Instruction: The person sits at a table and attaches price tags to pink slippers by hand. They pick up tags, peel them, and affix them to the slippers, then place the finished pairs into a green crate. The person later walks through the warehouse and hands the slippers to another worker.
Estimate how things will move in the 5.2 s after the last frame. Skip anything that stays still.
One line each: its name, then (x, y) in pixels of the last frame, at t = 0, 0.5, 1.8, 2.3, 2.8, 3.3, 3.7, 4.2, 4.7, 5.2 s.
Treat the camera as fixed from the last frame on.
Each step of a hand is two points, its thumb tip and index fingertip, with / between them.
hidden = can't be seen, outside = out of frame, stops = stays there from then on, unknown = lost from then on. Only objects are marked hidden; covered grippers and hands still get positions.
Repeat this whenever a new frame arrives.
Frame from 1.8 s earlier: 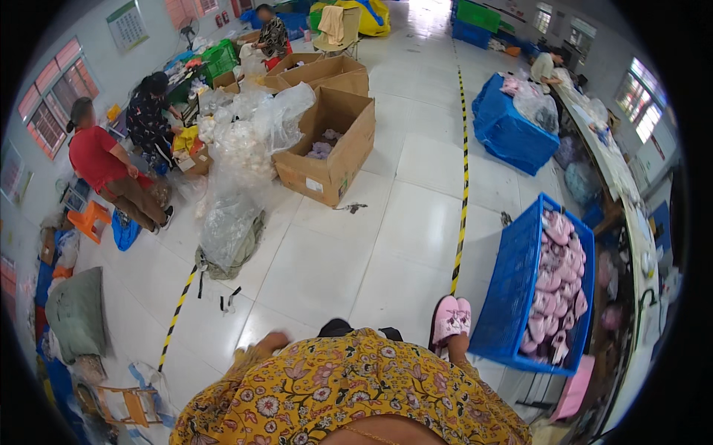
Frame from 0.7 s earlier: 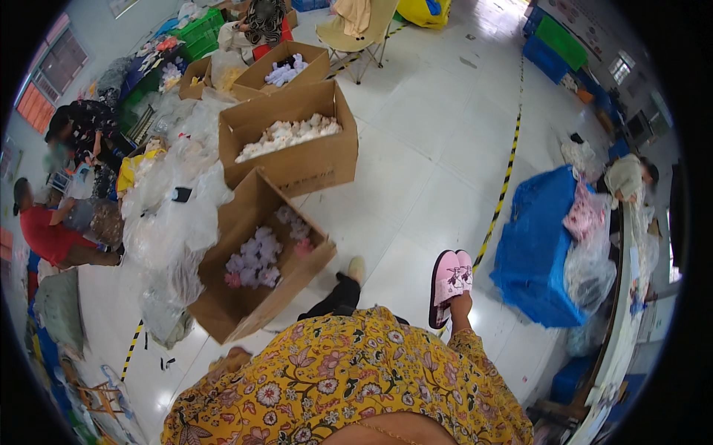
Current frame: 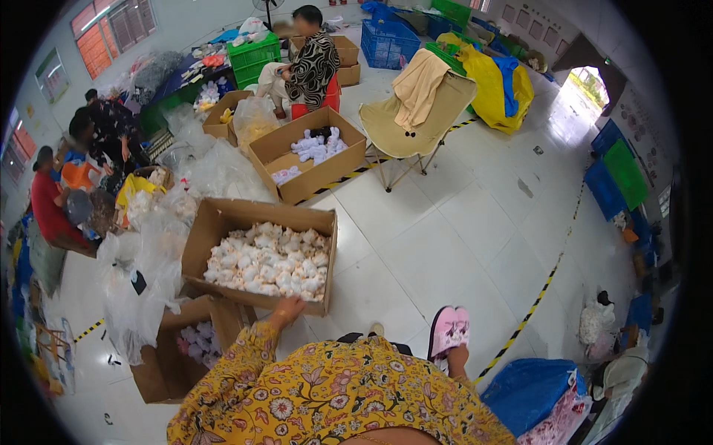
pair of pink slippers: (448, 333) (409, 169) (295, 77) (292, 72) (289, 66) (283, 43) stops
left hand: (304, 301)/(301, 303) (316, 316)/(314, 318) (276, 106)/(284, 112) (277, 97)/(284, 102) (281, 141)/(289, 147) (294, 155)/(299, 162) (305, 153)/(307, 159) (308, 150)/(307, 157) (310, 166)/(309, 173) (299, 165)/(298, 172)
right hand: (452, 342)/(453, 341) (427, 190)/(424, 188) (307, 98)/(304, 98) (301, 89)/(299, 90) (296, 79)/(293, 79) (300, 71)/(297, 68) (355, 152)/(358, 155) (360, 152)/(363, 155) (364, 145)/(368, 150) (374, 143)/(377, 148)

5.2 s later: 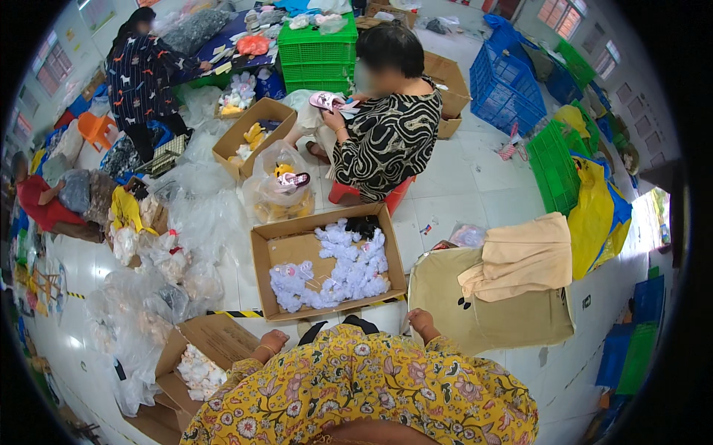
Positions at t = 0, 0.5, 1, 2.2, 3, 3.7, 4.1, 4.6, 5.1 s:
left hand: (289, 336)/(285, 343) (277, 337)/(274, 339) (273, 336)/(271, 339) (265, 345)/(263, 346) (272, 341)/(270, 343) (274, 339)/(272, 343) (279, 337)/(277, 340) stops
right hand: (408, 312)/(409, 316) (406, 317)/(407, 318) (400, 309)/(403, 311) (385, 314)/(386, 316) (385, 317)/(385, 318) (387, 316)/(387, 318) (391, 313)/(391, 316) stops

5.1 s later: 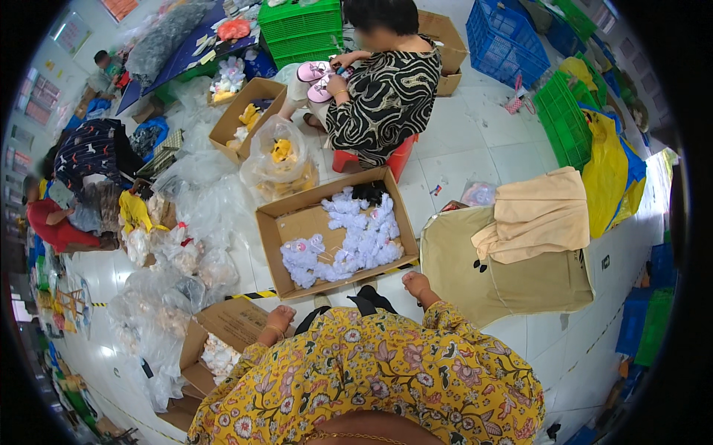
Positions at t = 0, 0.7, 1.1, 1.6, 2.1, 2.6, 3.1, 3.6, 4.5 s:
left hand: (295, 310)/(292, 313) (298, 308)/(299, 310) (300, 312)/(292, 312) (301, 317)/(295, 318) (296, 313)/(291, 316) (296, 311)/(292, 313) (295, 316)/(294, 314) (284, 315)/(281, 319) (273, 301)/(274, 302)
right hand: (402, 277)/(403, 281) (415, 272)/(417, 273) (411, 271)/(414, 275) (412, 269)/(417, 270) (412, 269)/(416, 270) (415, 271)/(417, 269) (409, 271)/(412, 273) (399, 287)/(400, 284) (400, 289)/(402, 286)

